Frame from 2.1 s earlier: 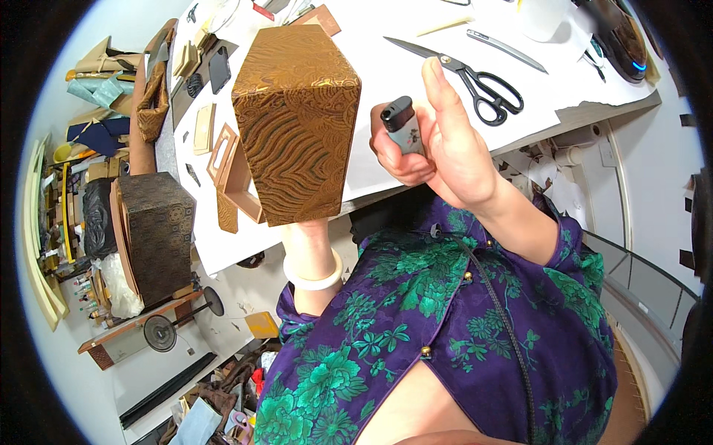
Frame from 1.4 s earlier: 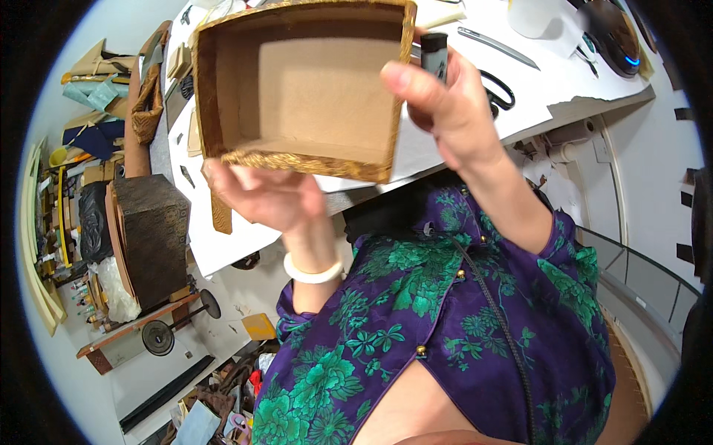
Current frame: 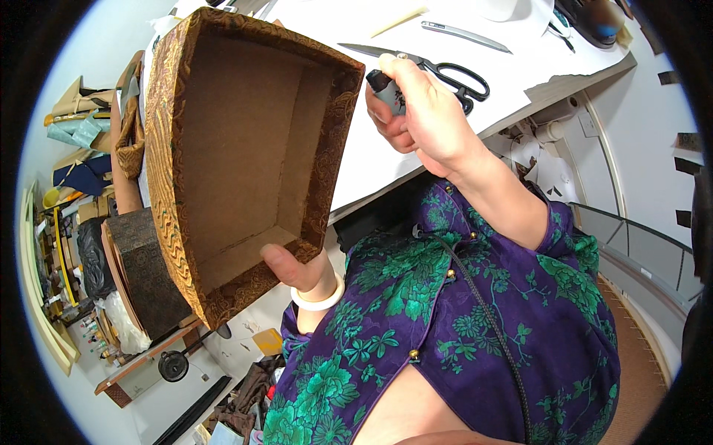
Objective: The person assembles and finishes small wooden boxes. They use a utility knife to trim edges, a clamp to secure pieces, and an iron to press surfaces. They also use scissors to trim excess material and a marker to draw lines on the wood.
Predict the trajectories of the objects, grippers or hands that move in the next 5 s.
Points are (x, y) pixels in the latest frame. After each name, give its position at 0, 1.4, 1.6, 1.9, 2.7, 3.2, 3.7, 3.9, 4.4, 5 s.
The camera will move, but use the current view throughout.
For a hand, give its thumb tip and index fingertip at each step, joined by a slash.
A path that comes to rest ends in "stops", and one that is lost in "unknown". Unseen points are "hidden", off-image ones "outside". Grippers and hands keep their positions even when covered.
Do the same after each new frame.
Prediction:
gold brocade-covered box: (251, 161) (253, 145) (253, 144) (249, 146) (290, 128) (287, 128) (293, 128) (293, 130) (276, 134) (264, 137)
light blue lighter: (388, 92) (387, 104) (385, 105) (395, 76) (398, 105) (388, 109) (394, 77) (390, 92) (388, 76) (358, 99)
left hand: (297, 207)/(262, 236) (224, 229)/(212, 195) (229, 230)/(213, 199) (235, 230)/(219, 200) (240, 193)/(255, 160) (236, 196)/(252, 162) (236, 195)/(260, 160) (250, 186)/(284, 155) (265, 177)/(318, 149) (264, 171)/(293, 143)
right hand: (385, 54)/(387, 113) (386, 54)/(382, 124) (385, 56)/(382, 125) (344, 80)/(380, 113) (393, 55)/(383, 115) (382, 68)/(379, 125) (363, 71)/(378, 111) (329, 129)/(383, 118) (343, 85)/(351, 100) (362, 99)/(365, 105)

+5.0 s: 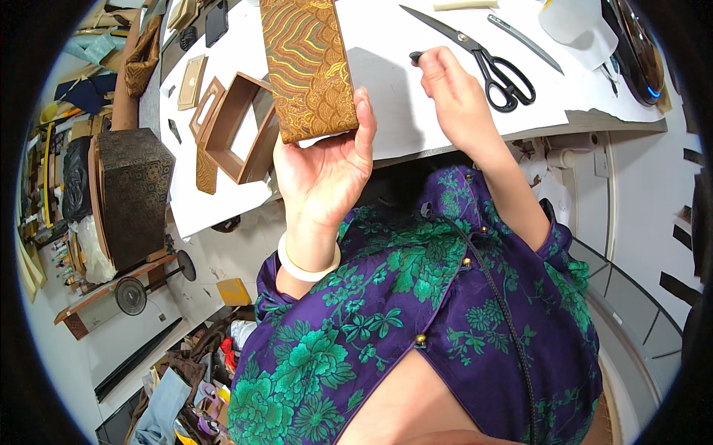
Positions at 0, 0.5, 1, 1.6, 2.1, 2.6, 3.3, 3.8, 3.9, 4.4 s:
gold brocade-covered box: (308, 65) (356, 73) (331, 70) (321, 104) (322, 126) (316, 124) (343, 134) (342, 145) (347, 149) (367, 159)
light blue lighter: (418, 59) (403, 68) (385, 80) stops
gray and red utility knife: (526, 42) (526, 42) (520, 34) (453, 92) (376, 183) (392, 120) (370, 164) (394, 135) (458, 43) (476, 86)
left hand: (294, 101)/(338, 79) (321, 119)/(389, 124) (395, 133)/(266, 105) (352, 144)/(275, 107) (360, 171)/(281, 122) (344, 160)/(272, 122) (238, 151)/(291, 117) (236, 152)/(285, 121) (232, 151)/(282, 122) (295, 136)/(297, 120)
right hand: (421, 61)/(418, 68) (400, 70)/(360, 22) (522, 40)/(536, 34) (533, 49)/(454, 59) (348, 175)/(357, 157) (373, 113)/(386, 101) (368, 160)/(338, 127) (370, 63)/(338, 67) outside/(381, 1) (427, 49)/(426, 56)

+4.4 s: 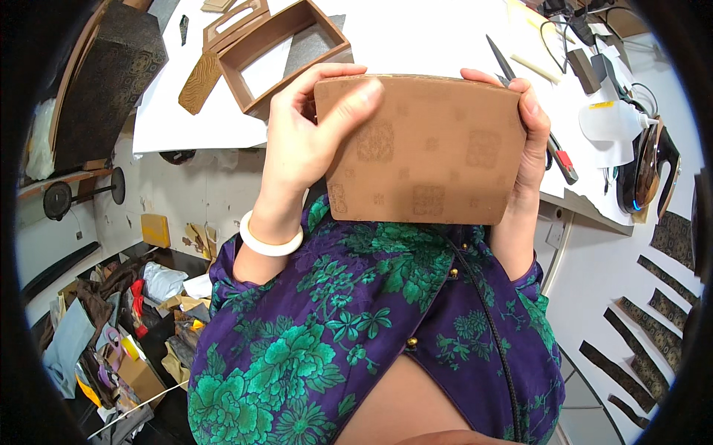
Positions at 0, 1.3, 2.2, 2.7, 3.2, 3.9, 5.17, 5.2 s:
gold brocade-covered box: (421, 149) (421, 164) (422, 176) (420, 208) stops
gray and red utility knife: (553, 145) (552, 158) (555, 165) (537, 172) (534, 173) (535, 175) (540, 178) (540, 179)
left hand: (370, 89)/(361, 75) (368, 108)/(386, 89) (370, 123)/(384, 105) (372, 158)/(379, 145) (372, 159)/(375, 151) (372, 158)/(374, 151) (358, 173)/(371, 143) (356, 174)/(370, 144)
right hand: (526, 93)/(512, 94) (530, 115)/(509, 105) (535, 123)/(510, 111) (509, 132)/(493, 132) (505, 137)/(490, 136) (506, 136)/(490, 135) (511, 138)/(500, 146) (512, 138)/(500, 146)

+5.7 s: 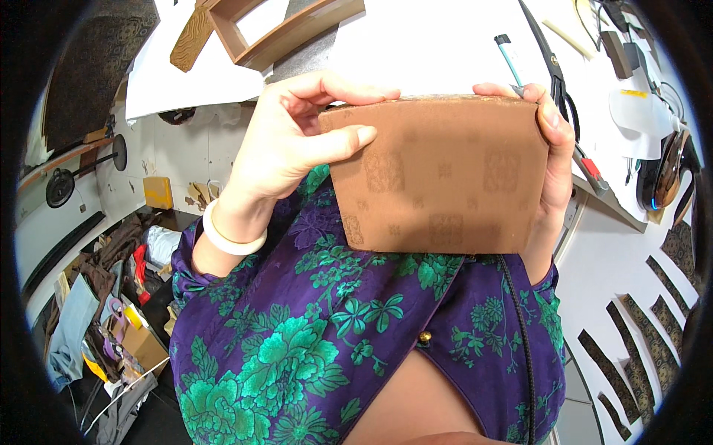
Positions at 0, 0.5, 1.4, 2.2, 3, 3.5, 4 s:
gold brocade-covered box: (435, 175) (434, 178) (434, 181) (435, 180) (441, 165) (452, 167) (453, 168)
gray and red utility knife: (579, 158) (578, 156) (577, 156) (578, 158) (561, 131) (563, 138) (564, 140)
left hand: (365, 137)/(375, 100) (363, 138)/(376, 105) (363, 140)/(373, 110) (378, 127)/(375, 89) (458, 131)/(478, 47) (482, 122)/(475, 98) (484, 111)/(469, 92)
right hand: (552, 112)/(528, 100) (547, 112)/(528, 99) (549, 112)/(527, 103) (551, 113)/(527, 103) (516, 86)/(509, 92) (516, 90)/(512, 104) (518, 93)/(513, 107)

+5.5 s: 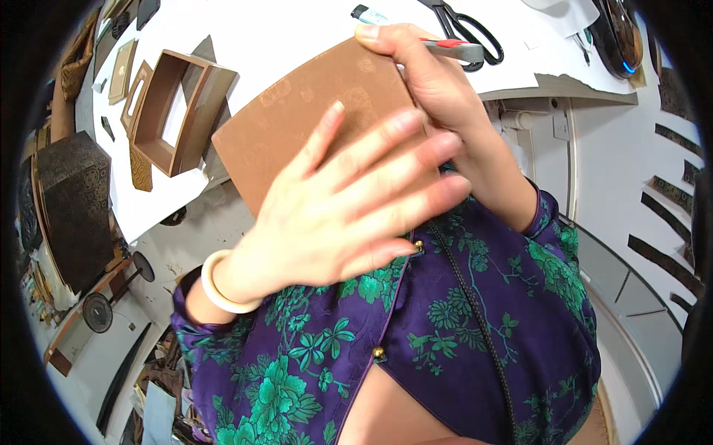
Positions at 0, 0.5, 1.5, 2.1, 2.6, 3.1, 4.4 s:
gold brocade-covered box: (323, 128) (359, 96) (322, 57) (275, 64) (285, 57) (288, 58) (291, 55)
gray and red utility knife: (440, 47) (524, 47) (482, 28) (495, 48) (404, 100) (389, 192) (377, 183)
left hand: (369, 165)/(362, 79) (154, 102)/(156, 58) (194, 100)/(237, 57) (276, 61)/(279, 16) (344, 108)/(207, 73) (337, 105)/(232, 65) (330, 109)/(232, 65)
right hand: (368, 29)/(367, 57) outside/(426, 9) outside/(387, 1) (454, 21)/outside (313, 104)/(342, 60) (293, 151)/(341, 140) (290, 153)/(332, 146)

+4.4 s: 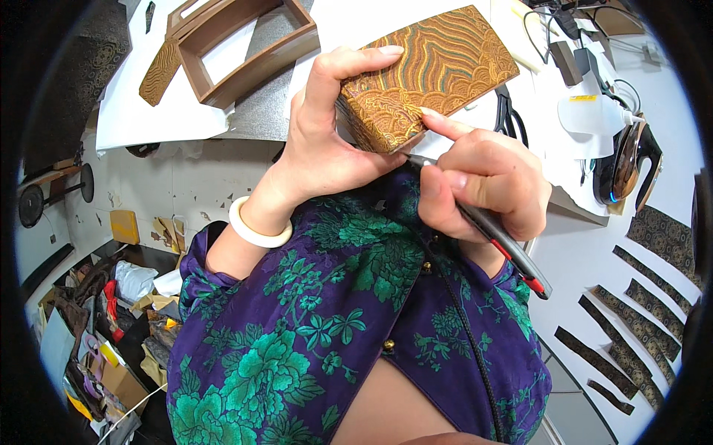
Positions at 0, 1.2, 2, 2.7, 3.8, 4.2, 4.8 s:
right hand: (417, 163)/(460, 179) (408, 168)/(444, 189) (410, 164)/(450, 187) (411, 161)/(456, 183) (413, 161)/(458, 186) (416, 158)/(461, 185) (414, 156)/(462, 181)

